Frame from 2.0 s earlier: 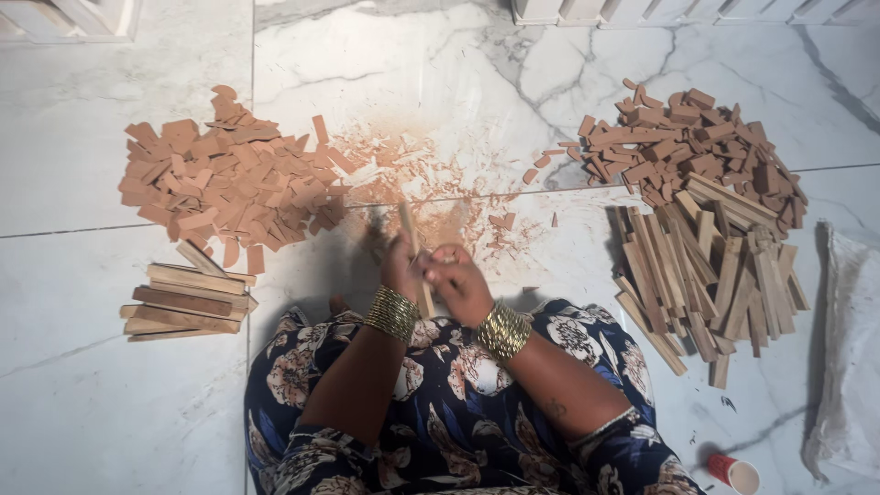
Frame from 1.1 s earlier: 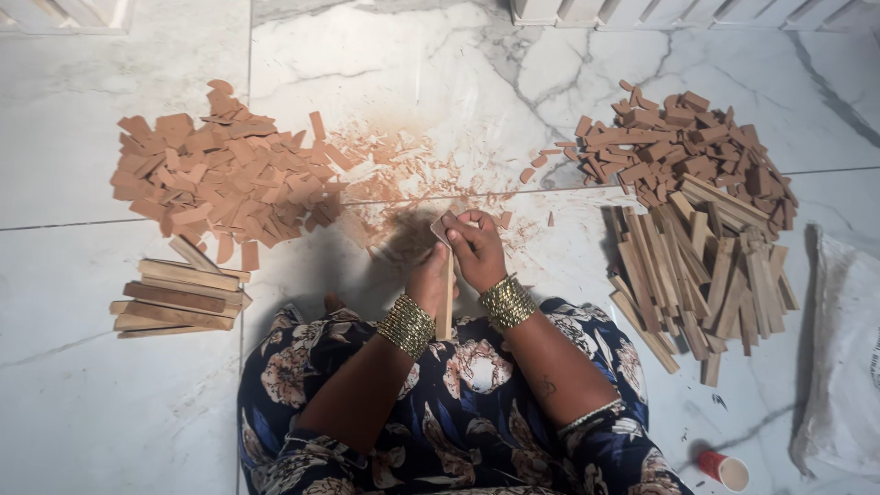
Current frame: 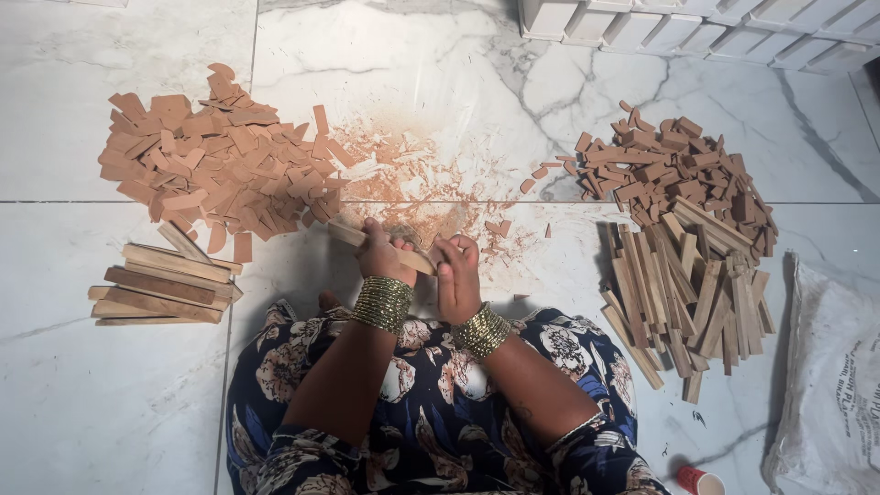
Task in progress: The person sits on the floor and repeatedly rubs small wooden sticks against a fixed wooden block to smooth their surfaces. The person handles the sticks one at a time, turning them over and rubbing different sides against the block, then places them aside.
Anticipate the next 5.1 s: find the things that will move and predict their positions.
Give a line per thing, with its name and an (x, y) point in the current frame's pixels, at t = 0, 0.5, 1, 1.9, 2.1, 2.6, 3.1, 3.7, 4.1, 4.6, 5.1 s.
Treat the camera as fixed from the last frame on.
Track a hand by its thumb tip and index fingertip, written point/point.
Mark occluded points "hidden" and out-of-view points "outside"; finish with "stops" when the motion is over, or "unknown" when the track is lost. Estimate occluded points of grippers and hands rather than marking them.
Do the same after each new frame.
light wooden stick: (381, 247) (375, 242) (382, 250) (401, 230) (423, 257) (417, 261) (429, 260) (433, 263) (439, 262) (436, 262) (420, 250)
small brown sandpaper piece: (436, 257) (417, 256) (428, 263) (458, 236) (454, 241) (452, 231) (464, 231) (479, 217) (447, 233) (456, 234) (458, 223)
left hand: (366, 221)/(376, 230) (356, 229)/(372, 231) (356, 234)/(370, 232) (414, 226)/(409, 226) (440, 253)/(431, 248) (430, 260)/(421, 259) (450, 264)/(437, 242) (458, 264)/(444, 246) (444, 257)/(444, 251) (433, 258)/(441, 275) (412, 245)/(426, 259)
right hand: (444, 263)/(443, 238) (422, 269)/(427, 242) (425, 270)/(438, 236) (455, 249)/(463, 218) (462, 254)/(470, 217) (468, 240)/(462, 220) (476, 231)/(463, 218) (483, 228)/(475, 208) (461, 236)/(453, 212) (463, 243)/(461, 213) (458, 235)/(459, 209)

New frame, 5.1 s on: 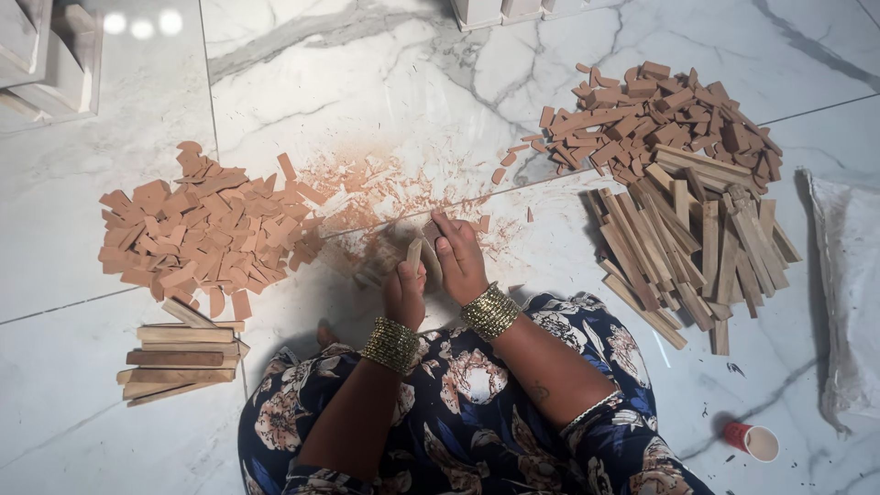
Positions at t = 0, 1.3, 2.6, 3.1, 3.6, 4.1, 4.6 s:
light wooden stick: (413, 264) (421, 268) (412, 286) (407, 292) (416, 294) (431, 282) (404, 262)
small brown sandpaper piece: (435, 231) (440, 225) (432, 245) (436, 254) (428, 245) (421, 236) hidden
left hand: (402, 262)/(421, 271) (407, 263)/(431, 273) (437, 270)/(429, 265) (441, 272)/(428, 268) (453, 279)/(443, 265) (414, 252)/(424, 241) (384, 248)/(396, 225)
right hand: (438, 243)/(433, 217) (440, 240)/(434, 214) (437, 255)/(436, 229) (445, 246)/(441, 223) (454, 233)/(455, 230) (430, 248)/(432, 224) (409, 312)/(400, 276)

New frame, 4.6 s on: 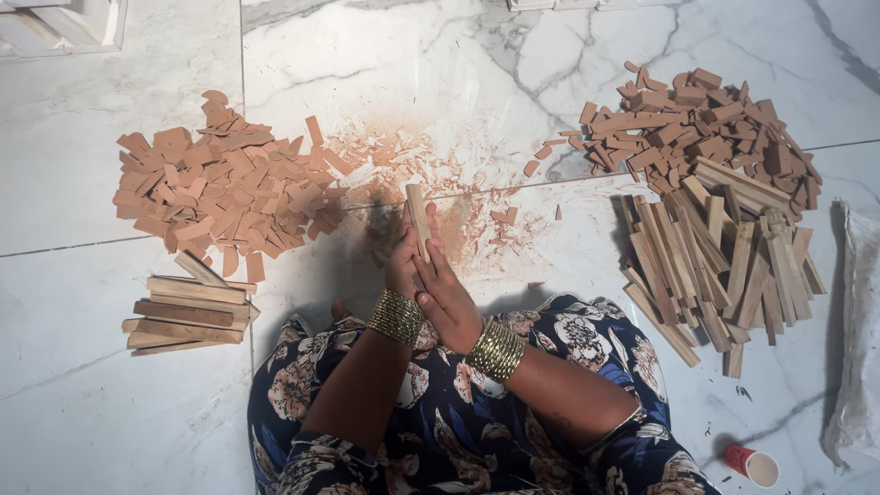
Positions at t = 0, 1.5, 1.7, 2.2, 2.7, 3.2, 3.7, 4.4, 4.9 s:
light wooden stick: (422, 243) (465, 275) (414, 242) (431, 244) (471, 280) (479, 290) (470, 276) (442, 263) (441, 251)
small brown sandpaper piece: hidden hidden (412, 279) (431, 251) (482, 218) (493, 215) (479, 227) hidden hidden
left hand: (405, 227)/(418, 205) (460, 249)/(472, 251) (411, 231)/(426, 242) (433, 240)/(447, 242) (465, 256)/(475, 262) (472, 262)/(482, 272) (461, 251)/(470, 250) (432, 227)/(452, 209) (424, 228)/(442, 212)
right hand: (426, 295)/(420, 258) (460, 231)/(462, 191) (430, 302)/(423, 251) (438, 277)/(448, 222) (472, 232)/(484, 196) (488, 221)/(496, 190) (471, 239)/(484, 196) (448, 284)/(463, 233) (451, 294)/(445, 244)

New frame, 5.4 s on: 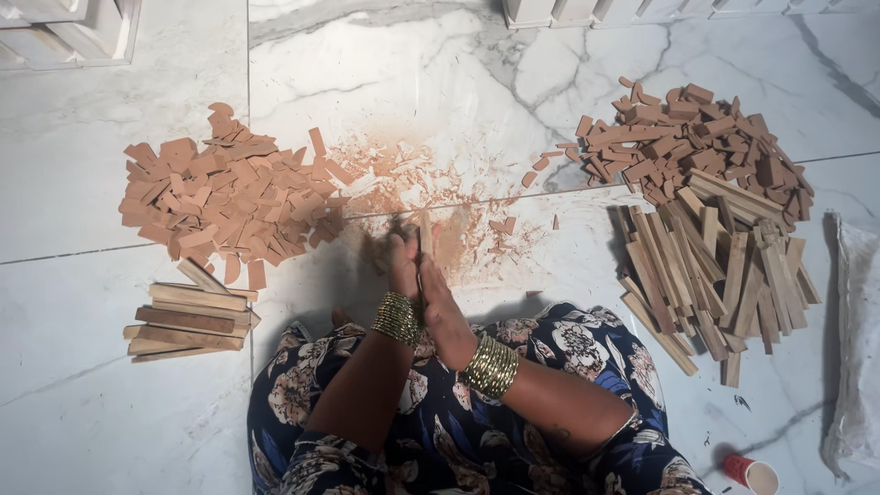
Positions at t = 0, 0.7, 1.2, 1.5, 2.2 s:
light wooden stick: (426, 258) (442, 240) (456, 265) (488, 266) (221, 317)
left hand: (406, 238)/(432, 225) (438, 245)/(456, 248) (460, 263)/(471, 262) (477, 264)/(487, 270) (236, 315)/(232, 298)
right hand: (438, 305)/(432, 259) (443, 305)/(441, 250) (456, 258)/(454, 226) (480, 234)/(487, 199) (272, 335)/(241, 303)

